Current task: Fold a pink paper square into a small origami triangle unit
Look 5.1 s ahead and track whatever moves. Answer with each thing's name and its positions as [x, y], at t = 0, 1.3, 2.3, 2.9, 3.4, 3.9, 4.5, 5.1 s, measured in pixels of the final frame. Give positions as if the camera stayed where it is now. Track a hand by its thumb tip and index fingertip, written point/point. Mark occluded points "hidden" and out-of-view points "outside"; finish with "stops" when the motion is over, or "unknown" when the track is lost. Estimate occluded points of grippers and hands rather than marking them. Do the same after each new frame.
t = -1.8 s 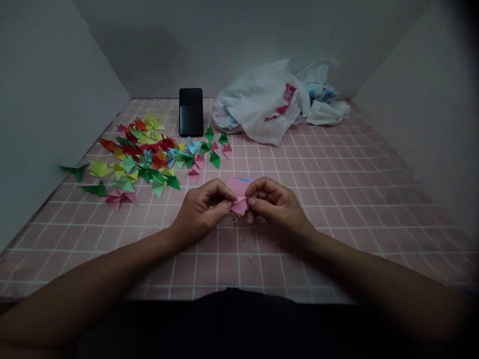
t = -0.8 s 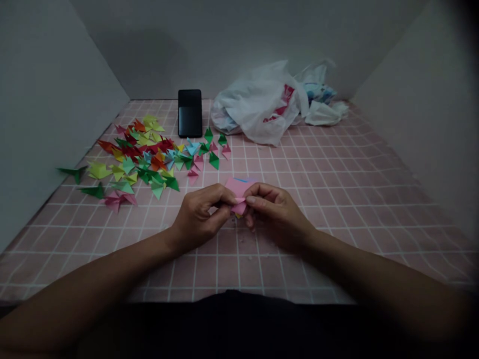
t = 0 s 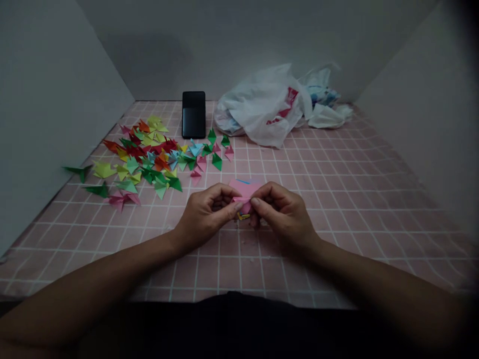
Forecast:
left hand: [245, 205]/[241, 200] [244, 204]/[240, 206] [246, 204]/[237, 212] [239, 196]/[233, 206] [244, 205]/[236, 205] [241, 203]/[235, 199] [237, 204]/[234, 200] [242, 201]/[234, 201]
right hand: [249, 201]/[255, 206] [247, 204]/[251, 208] [243, 205]/[248, 211] [241, 205]/[248, 210] [243, 204]/[250, 209] [243, 206]/[249, 201] [246, 207]/[249, 207] [245, 209]/[247, 210]

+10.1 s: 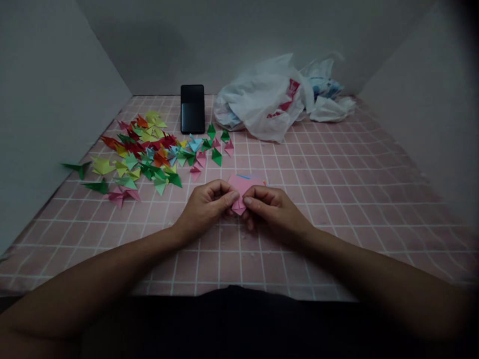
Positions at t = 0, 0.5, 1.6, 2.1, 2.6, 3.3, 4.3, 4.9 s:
left hand: [244, 196]/[236, 200] [241, 198]/[236, 198] [243, 193]/[235, 200] [244, 199]/[239, 206] [245, 197]/[238, 208] [244, 198]/[241, 209] [242, 199]/[235, 209] [242, 198]/[235, 208]
right hand: [241, 200]/[247, 209] [241, 201]/[249, 212] [240, 203]/[247, 210] [245, 194]/[253, 201] [246, 192]/[253, 201] [245, 194]/[253, 202] [241, 201]/[251, 207] [241, 202]/[250, 208]

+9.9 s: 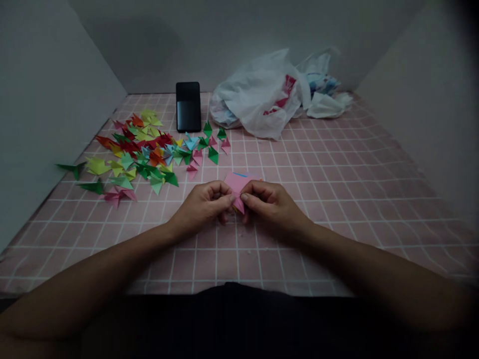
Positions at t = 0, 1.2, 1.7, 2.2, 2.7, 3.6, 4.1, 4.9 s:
folded pink origami paper: [239, 202] [238, 199] [235, 199] [239, 196] [236, 192] [237, 197] stops
left hand: [238, 199]/[232, 201] [236, 194]/[231, 198] [238, 196]/[232, 205] [238, 194]/[235, 193] [238, 191]/[226, 191] [243, 205]/[237, 202] stops
right hand: [241, 198]/[244, 208] [241, 197]/[246, 202] [236, 198]/[243, 206] [241, 192]/[245, 202] [237, 196]/[238, 199] [239, 200]/[247, 205] [237, 201]/[240, 200] [238, 199]/[241, 197]

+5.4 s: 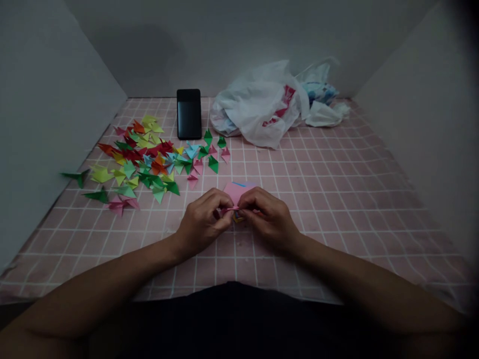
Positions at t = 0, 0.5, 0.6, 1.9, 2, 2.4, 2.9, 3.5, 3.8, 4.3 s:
left hand: [231, 210]/[233, 212] [233, 210]/[234, 212] [233, 209]/[234, 212] [238, 209]/[235, 205] [240, 212]/[235, 207] [241, 214]/[236, 210] [244, 216]/[239, 216] [246, 227]/[233, 225] [241, 211]/[234, 219] [242, 213]/[237, 221]
right hand: [240, 210]/[244, 216] [239, 210]/[242, 215] [239, 210]/[244, 214] [236, 212]/[239, 205] [236, 214]/[241, 206] [236, 217]/[241, 204] [235, 216]/[240, 206] [239, 210]/[243, 218] [242, 203]/[246, 213] [239, 215]/[247, 214]

